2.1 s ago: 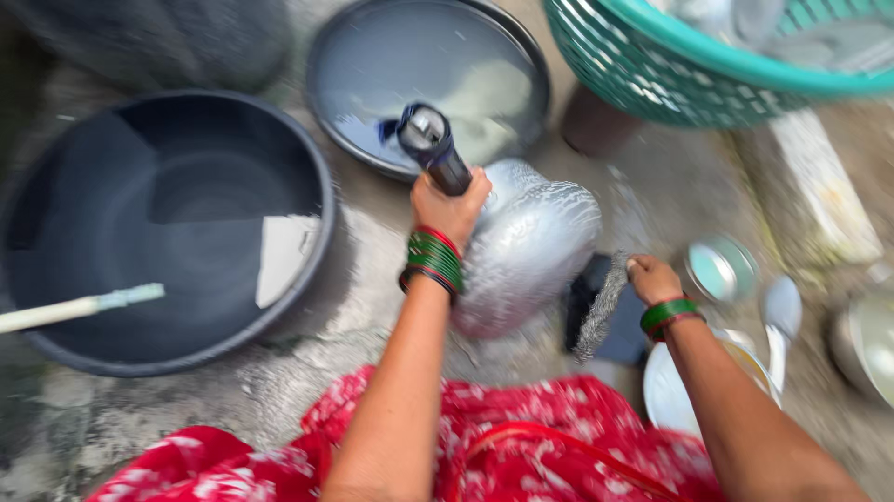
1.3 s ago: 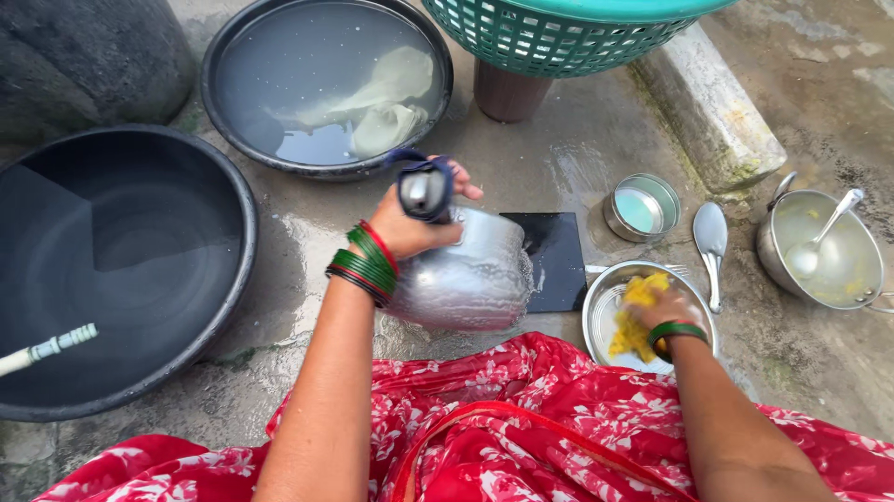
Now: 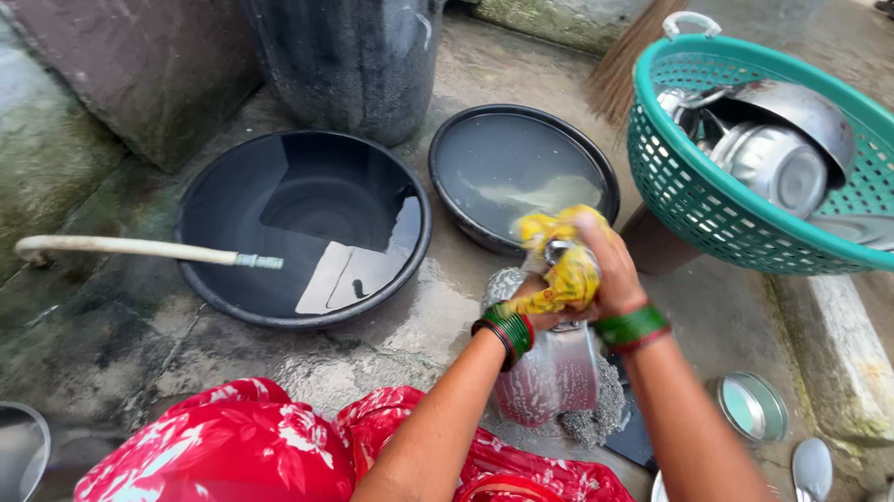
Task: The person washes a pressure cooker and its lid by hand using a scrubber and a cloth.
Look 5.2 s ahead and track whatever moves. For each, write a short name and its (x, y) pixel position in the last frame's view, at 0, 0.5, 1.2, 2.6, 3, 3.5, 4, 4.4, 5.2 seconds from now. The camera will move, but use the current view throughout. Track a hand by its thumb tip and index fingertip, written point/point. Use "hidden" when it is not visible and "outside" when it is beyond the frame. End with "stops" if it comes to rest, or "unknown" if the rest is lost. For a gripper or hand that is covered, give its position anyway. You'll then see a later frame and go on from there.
aluminium pressure cooker with black handle: (546, 357) (550, 357) (541, 335) (540, 324) (543, 324) (540, 319) (543, 312) stops
yellow cloth: (562, 259) (589, 253) (577, 338) (544, 391) (592, 307) (547, 313) (545, 318) (535, 333) (516, 364)
left hand: (591, 319)/(590, 276) (579, 274)/(556, 210) (582, 268)/(535, 242) (558, 259)/(527, 233) (555, 257)/(526, 221) (553, 261)/(524, 229) (548, 258)/(524, 235) (553, 264)/(532, 238) (553, 261)/(531, 241)
right hand: (569, 228)/(546, 233) (609, 232)/(597, 220) (587, 326)/(590, 296) (529, 414)/(532, 392) (585, 332)/(566, 314) (529, 329)/(531, 308) (518, 329)/(521, 317) (486, 389)/(482, 385) (502, 360)/(500, 349)

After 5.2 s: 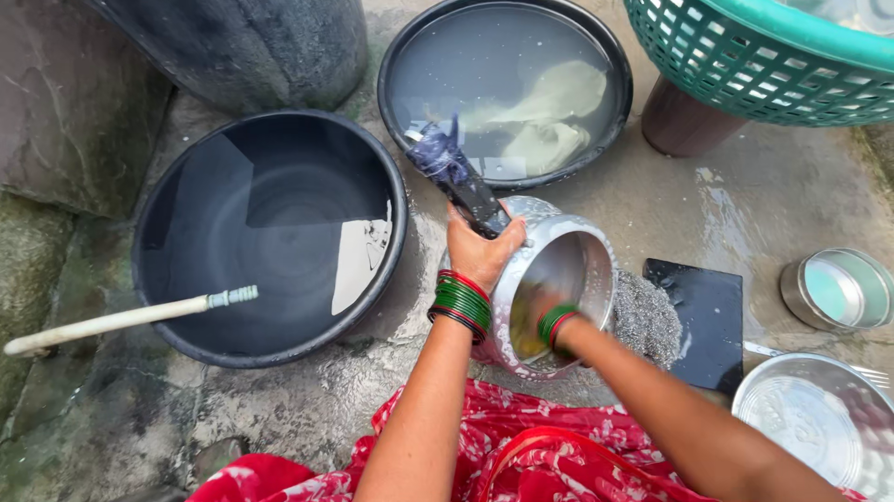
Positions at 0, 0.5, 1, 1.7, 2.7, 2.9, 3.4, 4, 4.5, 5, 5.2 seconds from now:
aluminium pressure cooker with black handle: (534, 287) (535, 288) (547, 284) (537, 291) (537, 300) (549, 299) (553, 322) (577, 333) (577, 334) (632, 309) (632, 307)
yellow cloth: (527, 328) hidden hidden (536, 315) hidden hidden (681, 306) (658, 344) (758, 365) (678, 274) (656, 241)
grey steel mesh scrubber: (644, 318) (644, 318) (644, 318) (644, 318) (644, 318) (644, 318) (644, 318) (644, 318) (716, 367) hidden hidden
left hand: (524, 219)/(493, 201) (521, 222)/(491, 205) (533, 219)/(499, 197) (545, 228)/(506, 189) (557, 240)/(516, 196) (559, 243)/(520, 211) (566, 276)/(541, 236) (598, 307)/(575, 258) (593, 301)/(549, 266) (628, 281)/(580, 256) (615, 286)/(581, 252)
right hand: (516, 319)/(513, 304) (502, 324)/(502, 315) (492, 368)/(483, 343) (531, 329)/(527, 314) (553, 280)/(548, 266) (519, 349)/(513, 341) (691, 279)/(665, 263) (661, 328)/(666, 314) (766, 357)/(756, 352) (680, 266)/(702, 229) (634, 241)/(654, 210)

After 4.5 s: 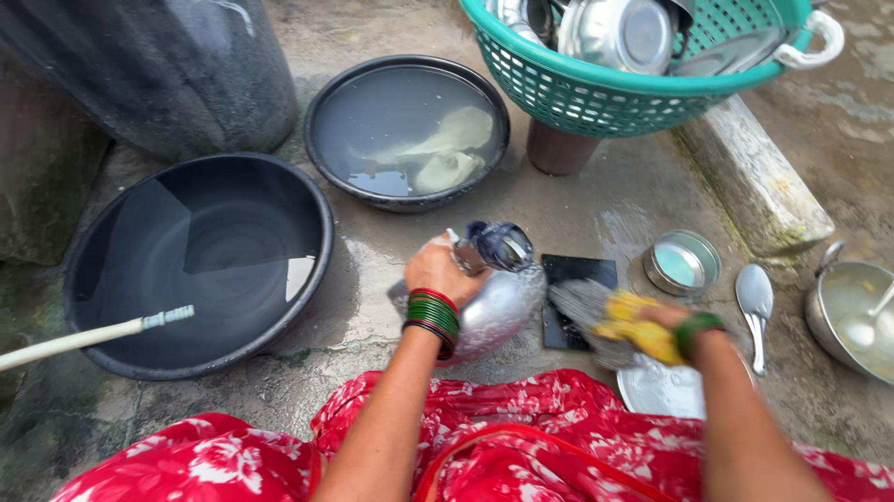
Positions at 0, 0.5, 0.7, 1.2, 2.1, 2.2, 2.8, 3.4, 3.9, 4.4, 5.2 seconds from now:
aluminium pressure cooker with black handle: (482, 300) (523, 277) (523, 277) (512, 277) (528, 270) (520, 270) (499, 270) (513, 272) (511, 273) (514, 266) (484, 301)
yellow cloth: (636, 325) (553, 248) (540, 230) (539, 244) (500, 275) (502, 247) (494, 247) (502, 234) (502, 242) (549, 253) (567, 302)
grey steel mesh scrubber: (590, 315) hidden hidden hidden (628, 362) stops
left hand: (490, 270)/(455, 249) (516, 255)/(481, 243) (509, 262)/(482, 240) (496, 262)/(468, 243) (489, 251)/(477, 237) (496, 255)/(483, 239) (483, 255)/(473, 225) (497, 257)/(489, 235) (495, 258)/(487, 232) (493, 254)/(484, 232) (411, 279)/(426, 283)
right hand: (638, 316)/(634, 316) (553, 241)/(566, 214) (525, 232)/(536, 207) (540, 217)/(539, 230) (508, 273)/(512, 242) (512, 244)/(503, 211) (499, 240)/(488, 224) (508, 229)/(498, 215) (509, 241)/(502, 225) (549, 248)/(555, 230) (569, 272)/(552, 274)

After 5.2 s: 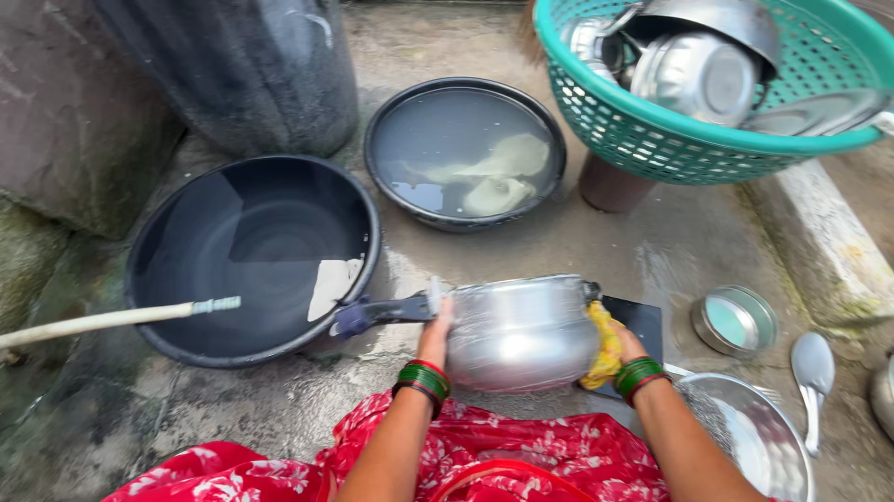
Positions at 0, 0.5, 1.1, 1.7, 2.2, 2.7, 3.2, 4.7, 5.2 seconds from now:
aluminium pressure cooker with black handle: (517, 335) (553, 334) (539, 324) (534, 357) (513, 354) (520, 333) (518, 340) (509, 353) (486, 323)
yellow cloth: (602, 346) (641, 339) (630, 295) (621, 342) (591, 325) (560, 300) (535, 321) (551, 305) (563, 259)
left hand: (449, 304)/(461, 309) (477, 301)/(481, 314) (574, 276)/(545, 266) (578, 363)/(556, 365) (580, 325)/(557, 332) (531, 295)/(524, 307) (515, 296)/(516, 304) (546, 341)/(496, 294) (535, 348)/(518, 307)
right hand: (607, 315)/(589, 315) (650, 313)/(635, 317) (656, 265)/(637, 268) (598, 322)/(583, 327) (619, 275)/(571, 289) (565, 256)/(570, 267) (523, 303)/(549, 271) (545, 280)/(538, 263) (575, 197)/(545, 226)

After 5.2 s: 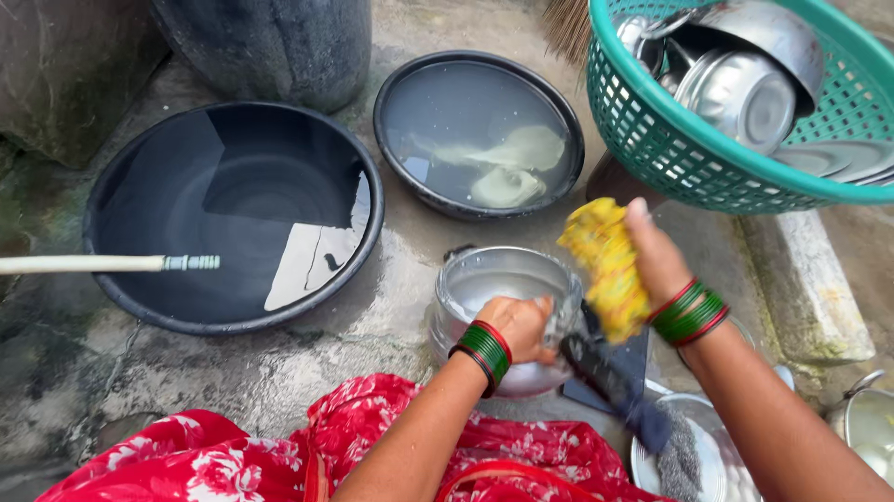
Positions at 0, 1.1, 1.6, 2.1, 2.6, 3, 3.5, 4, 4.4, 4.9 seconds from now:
aluminium pressure cooker with black handle: (506, 318) (492, 296) (505, 307) (507, 300) (532, 317) (557, 312) (557, 307) (537, 296) (514, 291) (509, 286)
yellow cloth: (605, 265) (447, 332) (459, 287) (547, 320) (602, 275) (594, 303) (599, 256) (580, 318) (537, 273) (518, 290)
left hand: (555, 352)/(542, 306) (446, 378)/(429, 317) (450, 359)/(436, 290) (463, 353)/(439, 272) (499, 344)/(483, 342) (520, 332)/(517, 337) (496, 371)/(488, 368) (491, 355)/(495, 359) (471, 370)/(460, 381) (471, 362)/(474, 369)
right hand: (634, 202)/(590, 227) (444, 328)/(434, 306) (459, 260)/(448, 250) (561, 313)/(564, 292) (636, 261)/(631, 241) (603, 314)/(622, 275) (600, 245)/(593, 229) (593, 333)/(586, 297) (535, 237)/(539, 224) (498, 320)/(512, 275)

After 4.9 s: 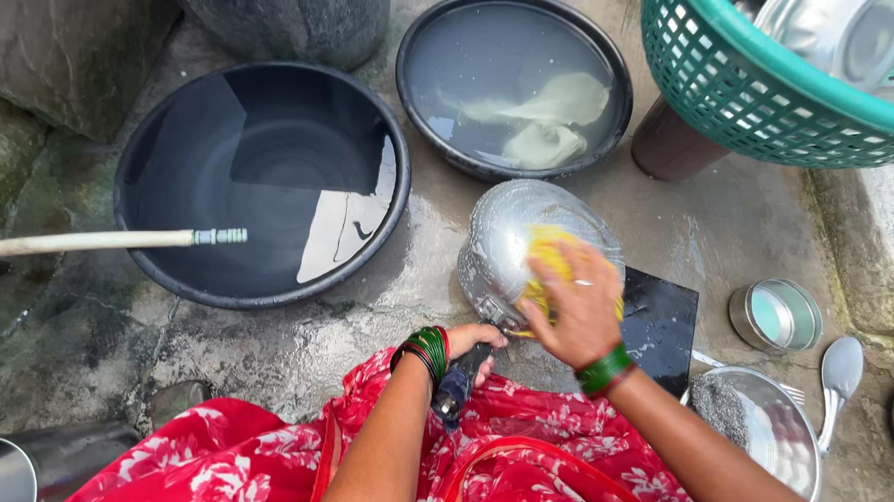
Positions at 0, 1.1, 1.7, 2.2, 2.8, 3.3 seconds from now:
aluminium pressure cooker with black handle: (539, 258) (552, 268) (625, 318) (591, 389) (579, 361) (576, 318)
yellow cloth: (549, 268) (565, 215) (711, 287) (683, 283) (608, 237) (696, 253)
left hand: (500, 340)/(503, 346) (520, 357)/(514, 366) (557, 360)/(534, 341) (572, 321)/(560, 271) (651, 270)/(644, 216) (662, 280)/(610, 217)
right hand: (527, 301)/(543, 251) (577, 222)/(568, 200) (739, 265)/(733, 241) (716, 240)/(692, 203) (593, 191)/(592, 165) (752, 220)/(728, 203)

